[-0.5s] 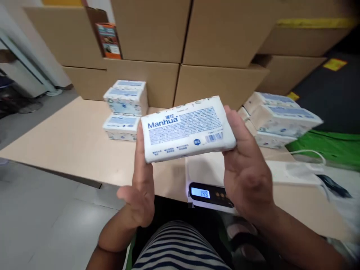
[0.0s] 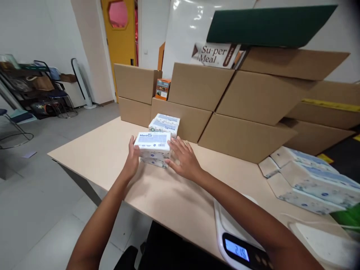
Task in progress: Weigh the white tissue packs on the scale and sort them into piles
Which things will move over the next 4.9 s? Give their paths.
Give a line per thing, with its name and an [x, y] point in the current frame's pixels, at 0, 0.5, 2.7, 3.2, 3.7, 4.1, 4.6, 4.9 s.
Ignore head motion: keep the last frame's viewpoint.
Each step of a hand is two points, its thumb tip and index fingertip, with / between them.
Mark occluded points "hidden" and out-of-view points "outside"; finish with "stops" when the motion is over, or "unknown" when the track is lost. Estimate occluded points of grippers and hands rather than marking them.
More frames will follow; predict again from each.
white Manhua tissue pack: [154, 145] [157, 143] [157, 136] stops
white Manhua tissue pack: [321, 182] [321, 182] [321, 182] [243, 205] [263, 201] [281, 200] stops
left hand: [139, 142]/[135, 133] [153, 150]/[136, 132] [231, 188]/[236, 180] [234, 184]/[226, 162] [239, 191]/[235, 171] [229, 180]/[226, 161] [219, 168]/[213, 156] [219, 170]/[214, 159]
right hand: [166, 158]/[167, 141] [164, 149]/[164, 140] [337, 204]/[279, 181] [278, 235]/[285, 187] [276, 232]/[293, 188] [314, 238]/[313, 189] outside outside/[350, 198]

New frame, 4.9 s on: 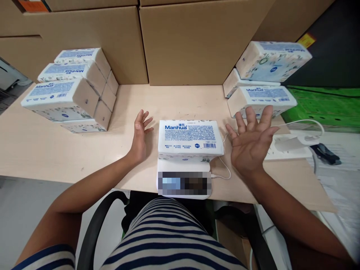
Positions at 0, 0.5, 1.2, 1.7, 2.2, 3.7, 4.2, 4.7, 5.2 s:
white Manhua tissue pack: [190, 140] [190, 140] [153, 134] [127, 105] [121, 92] [125, 82] stops
white Manhua tissue pack: [262, 101] [262, 101] [262, 101] [262, 101] [262, 101] [264, 79] [186, 135] [185, 142] [194, 146]
left hand: [135, 123]/[145, 108] [118, 119]/[130, 100] [52, 205]/[90, 100] [134, 138]/[125, 116] [141, 140]/[141, 125] [335, 2]/[318, 30] [157, 130]/[177, 129] [152, 128]/[162, 113] [159, 136]/[168, 117]
right hand: [273, 128]/[277, 102] [274, 125]/[284, 103] [186, 164]/[203, 79] [134, 116]/[125, 101] [124, 103]/[110, 88] [353, 17]/[267, 60] [202, 155]/[200, 122] [191, 155]/[204, 120] [198, 159]/[214, 120]

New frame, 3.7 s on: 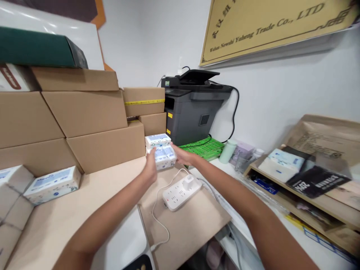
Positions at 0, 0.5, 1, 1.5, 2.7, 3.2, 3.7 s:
white Manhua tissue pack: [164, 157] [133, 217] [137, 225] [147, 224] [148, 225] [151, 208] [150, 191]
left hand: [156, 142]/[163, 143] [78, 243]/[106, 227] [83, 236]/[100, 209] [93, 241]/[106, 211] [78, 241]/[100, 212] [83, 238]/[101, 209] unknown
right hand: [169, 139]/[158, 151] [142, 238]/[136, 202] [132, 246]/[133, 202] [137, 247]/[137, 201] [152, 220]/[145, 192] [152, 212]/[137, 198] unknown

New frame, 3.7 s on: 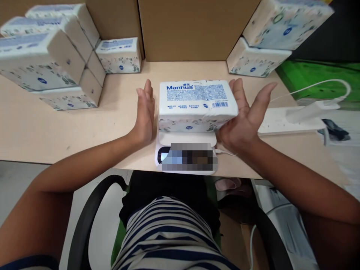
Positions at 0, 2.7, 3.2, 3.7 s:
white Manhua tissue pack: [196, 106] [178, 82] [129, 10] [107, 39]

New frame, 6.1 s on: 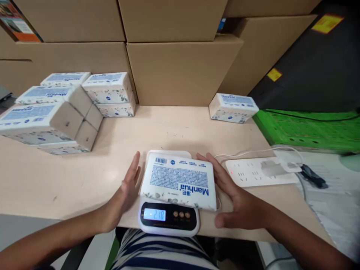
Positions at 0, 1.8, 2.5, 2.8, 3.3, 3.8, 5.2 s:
white Manhua tissue pack: [179, 181] [174, 180] [175, 179] [175, 179] [175, 179] [175, 179] [67, 157]
left hand: [122, 182]/[138, 155] [125, 164]/[147, 141] [122, 158]/[147, 140] [125, 158]/[151, 142] unknown
right hand: [210, 218]/[203, 153] [214, 215]/[238, 151] [217, 211]/[232, 153] [216, 201]/[229, 149] [218, 192]/[233, 149] [251, 181]/[283, 158] [87, 198]/[118, 125]

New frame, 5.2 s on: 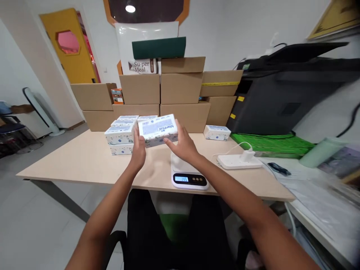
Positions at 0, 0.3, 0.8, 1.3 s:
white Manhua tissue pack: [158, 130] [159, 140] [162, 143] [154, 144]
right hand: [164, 142]/[174, 121] [157, 147]/[155, 134] [161, 144]/[155, 139] [154, 150]/[150, 139]

